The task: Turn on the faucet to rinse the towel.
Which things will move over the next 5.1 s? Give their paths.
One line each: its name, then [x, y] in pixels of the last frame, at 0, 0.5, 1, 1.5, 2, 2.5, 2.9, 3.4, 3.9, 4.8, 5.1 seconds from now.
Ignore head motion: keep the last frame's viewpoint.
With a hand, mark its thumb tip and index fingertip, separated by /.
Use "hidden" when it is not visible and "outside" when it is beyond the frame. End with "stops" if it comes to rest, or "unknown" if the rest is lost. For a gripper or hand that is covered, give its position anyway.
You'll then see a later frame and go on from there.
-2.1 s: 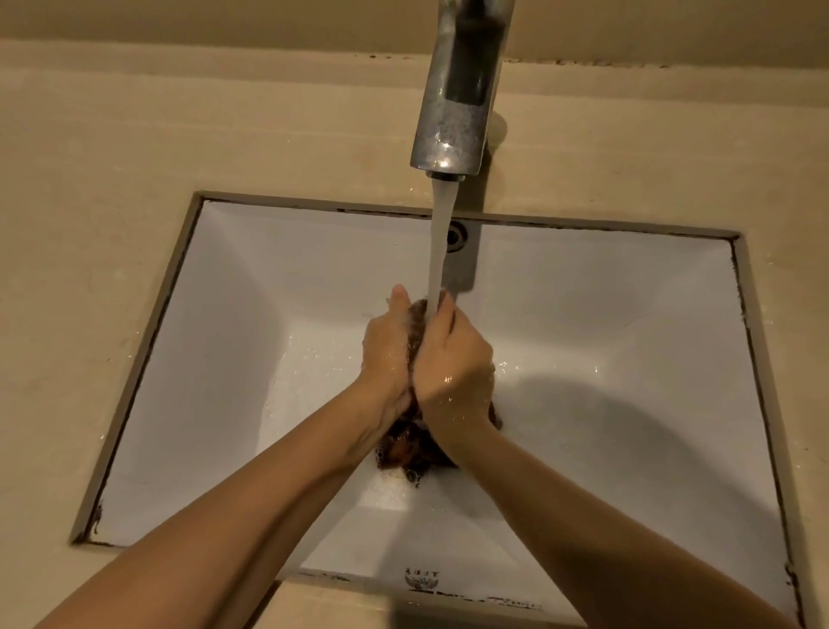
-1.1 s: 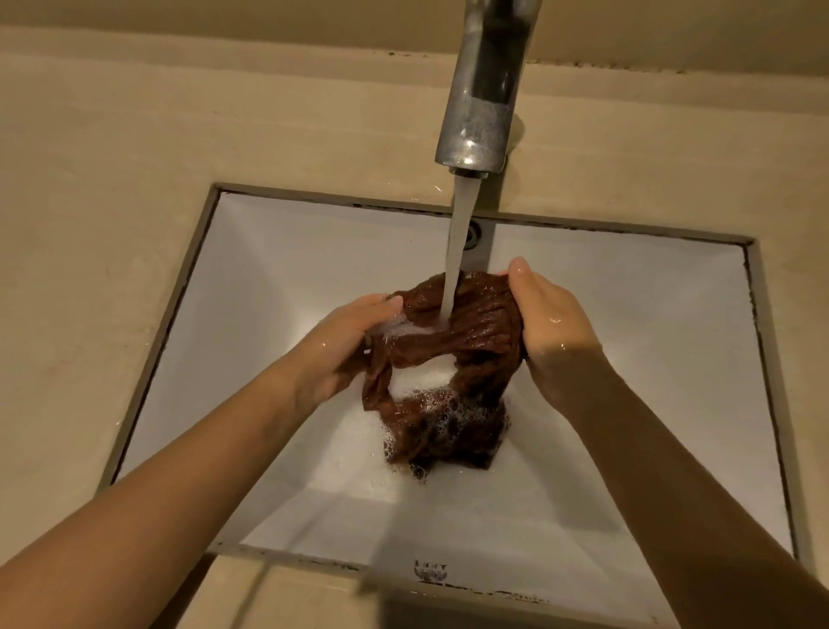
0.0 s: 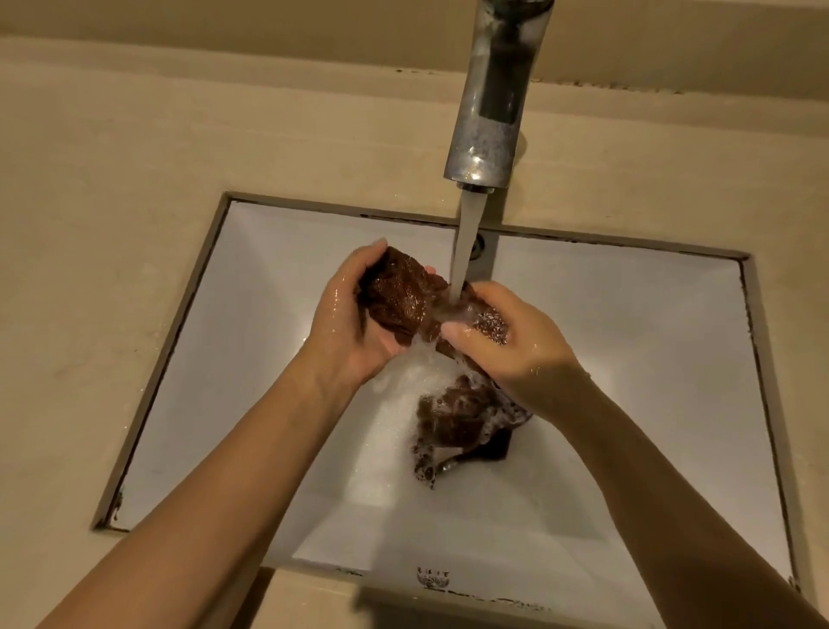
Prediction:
brown towel: [434, 315] [452, 359] [449, 352] [438, 295] [425, 327] [431, 329] [459, 314] [447, 333] [454, 342] [468, 318] [455, 342]
left hand: [399, 246]/[421, 264] [439, 281]/[464, 303] [473, 293]/[482, 295] [431, 253]/[458, 251] [447, 293]/[458, 292] [446, 276]/[466, 295] [411, 233]/[477, 273] [444, 268]/[462, 290] [445, 291]/[456, 294] [442, 239]/[444, 264] [443, 252]/[461, 266]
right hand: [441, 324]/[438, 303] [483, 254]/[463, 306] [476, 249]/[460, 268] [495, 286]/[437, 333] [469, 258]/[461, 271] [474, 245]/[464, 264] [419, 297]/[452, 258] [468, 268]/[458, 289] [481, 304]/[471, 270] [524, 259]/[488, 240] [520, 248]/[495, 233]

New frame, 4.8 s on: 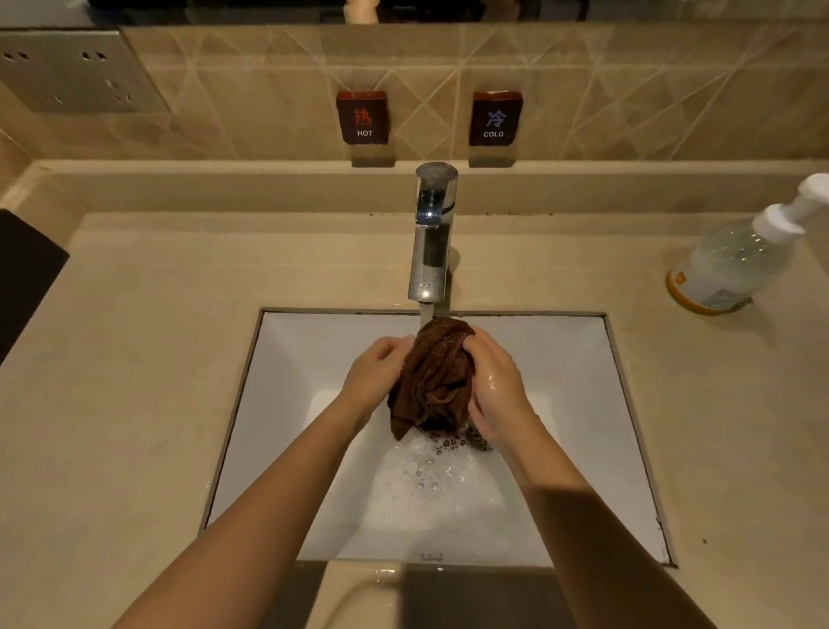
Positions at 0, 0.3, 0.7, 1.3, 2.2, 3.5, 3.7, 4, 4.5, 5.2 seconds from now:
brown towel: [434, 376] [427, 392] [419, 416] [420, 381] [397, 363] [402, 387] [412, 393] [402, 380] [423, 416] [422, 392]
left hand: [411, 328]/[415, 342] [413, 337]/[426, 342] [408, 311]/[435, 341] [426, 342]/[427, 351] [410, 382]/[391, 351] [423, 333]/[433, 353] [430, 365]/[440, 357] [402, 340]/[421, 329] [414, 319]/[442, 343] [419, 329]/[433, 335]
right hand: [461, 337]/[438, 328] [459, 330]/[443, 321] [431, 315]/[420, 332] [426, 308]/[424, 312] [438, 318]/[426, 303] [424, 365]/[411, 350] [458, 329]/[442, 337] [448, 335]/[410, 361] [422, 325]/[411, 347] [428, 320]/[419, 345]

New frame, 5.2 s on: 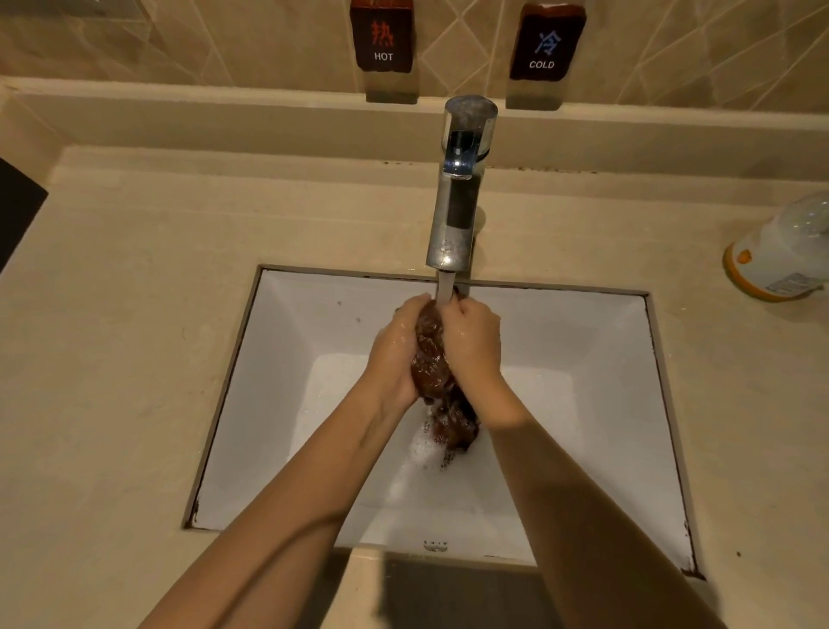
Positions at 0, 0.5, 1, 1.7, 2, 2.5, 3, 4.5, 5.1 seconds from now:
brown towel: [434, 370] [418, 341] [434, 358] [434, 361] [421, 344] [423, 374] [446, 353] [413, 361] [444, 346]
left hand: [436, 299]/[450, 307] [399, 301]/[409, 307] [426, 322]/[415, 335] [439, 329]/[451, 331] [412, 333]/[421, 329] [440, 346]/[444, 354] [424, 295]/[437, 312] [410, 296]/[431, 323] [444, 282]/[449, 312]
right hand: [446, 289]/[434, 317] [454, 366]/[454, 337] [455, 279]/[437, 306] [474, 303]/[434, 326] [464, 342]/[454, 319] [435, 300]/[427, 292] [462, 271]/[435, 290] [422, 313]/[415, 292] [451, 279]/[446, 282]

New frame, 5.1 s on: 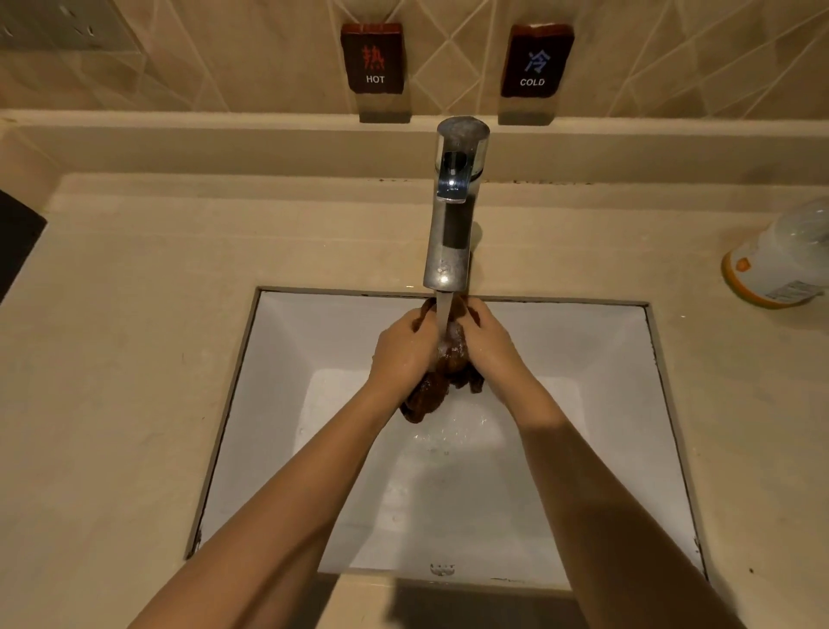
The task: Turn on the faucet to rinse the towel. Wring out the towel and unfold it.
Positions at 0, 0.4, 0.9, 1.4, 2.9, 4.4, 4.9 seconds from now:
brown towel: [444, 363] [451, 343] [445, 343] [443, 368] [446, 347] [480, 366] [498, 377]
left hand: [443, 299]/[448, 329] [400, 309]/[450, 317] [398, 313]/[422, 320] [436, 320]/[456, 337] [444, 307]/[448, 313] [459, 334]/[490, 333] [487, 360]/[478, 351]
right hand: [449, 296]/[444, 298] [460, 302]/[470, 284] [465, 323]/[475, 288] [452, 306]/[449, 309] [462, 156]/[427, 204] [449, 365]/[472, 315] [553, 342]/[510, 349]

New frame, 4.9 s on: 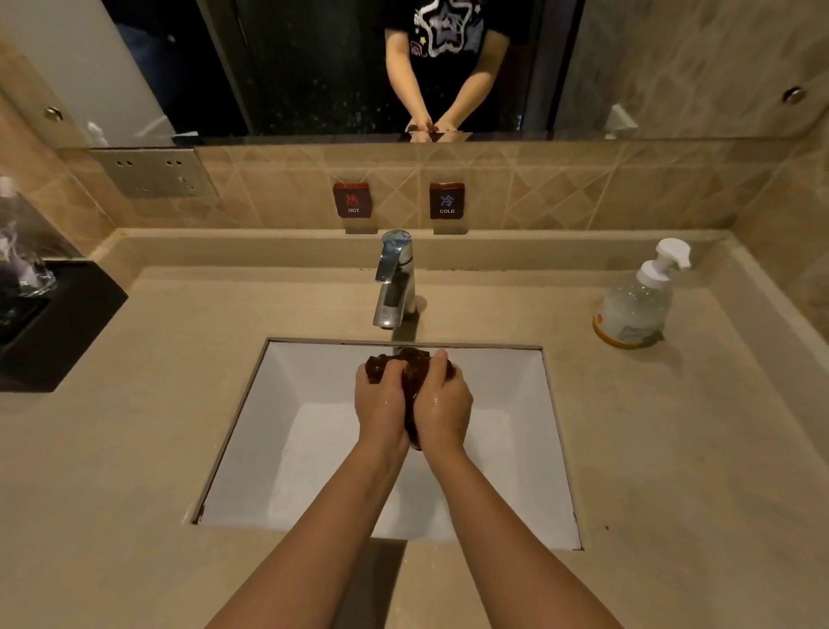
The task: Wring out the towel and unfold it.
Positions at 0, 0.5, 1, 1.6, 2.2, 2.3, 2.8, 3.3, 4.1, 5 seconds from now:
brown towel: [413, 376] [403, 398] [381, 384] [383, 403] [388, 388] [390, 385] [386, 365] [393, 383] [398, 363] [395, 382]
left hand: [404, 363]/[400, 359] [394, 363]/[397, 353] [384, 357]/[390, 358] [374, 372]/[375, 375] [381, 339]/[386, 352] [384, 333]/[390, 340] [371, 300]/[401, 324] [392, 336]/[388, 352] [374, 317]/[376, 337] [388, 343]/[395, 357]
right hand: [442, 351]/[426, 363] [423, 350]/[414, 371] [389, 359]/[394, 338] [401, 353]/[395, 386] [409, 349]/[393, 348] [409, 348]/[402, 339] [429, 331]/[404, 347] [422, 343]/[401, 357] [446, 325]/[426, 326] [425, 322]/[406, 347]

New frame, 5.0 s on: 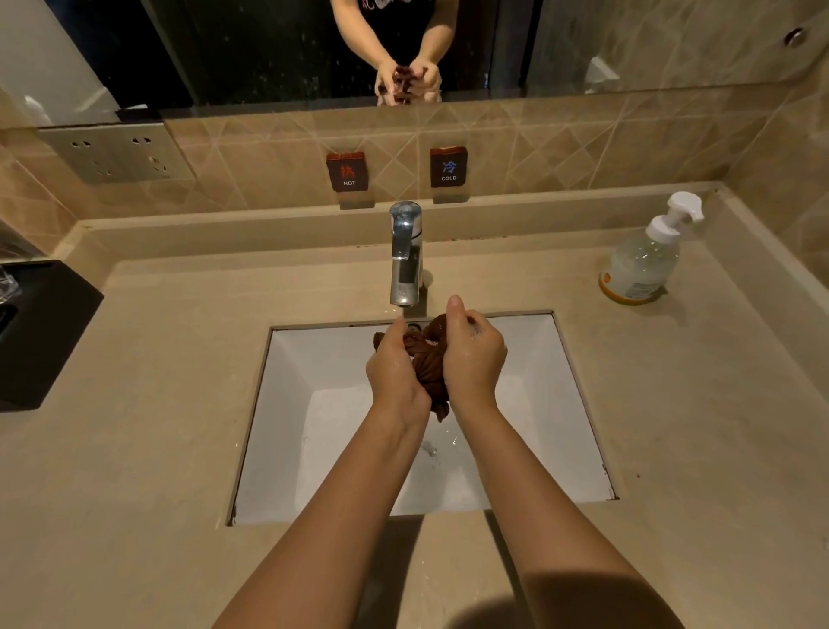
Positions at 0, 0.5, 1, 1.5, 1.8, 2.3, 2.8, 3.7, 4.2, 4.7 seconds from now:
brown towel: [429, 361] [428, 352] [415, 326] [422, 186] [431, 175] [422, 214] [423, 125] [424, 280] [389, 391] [386, 398]
left hand: [414, 321]/[425, 335] [404, 303]/[429, 321] [383, 247]/[415, 266] [361, 195]/[415, 235] [410, 222]/[431, 199] [448, 112]/[477, 126] [388, 157]/[405, 100] [462, 285]/[445, 279] [442, 247]/[472, 296] [462, 329]/[439, 343]
right hand: [457, 296]/[437, 323] [452, 296]/[431, 317] [415, 303]/[414, 295] [476, 106]/[462, 27] [493, 89]/[479, 1] [461, 194]/[422, 86] [452, 72]/[435, 17] [434, 212]/[457, 266] [432, 201]/[410, 229] [442, 256]/[461, 305]

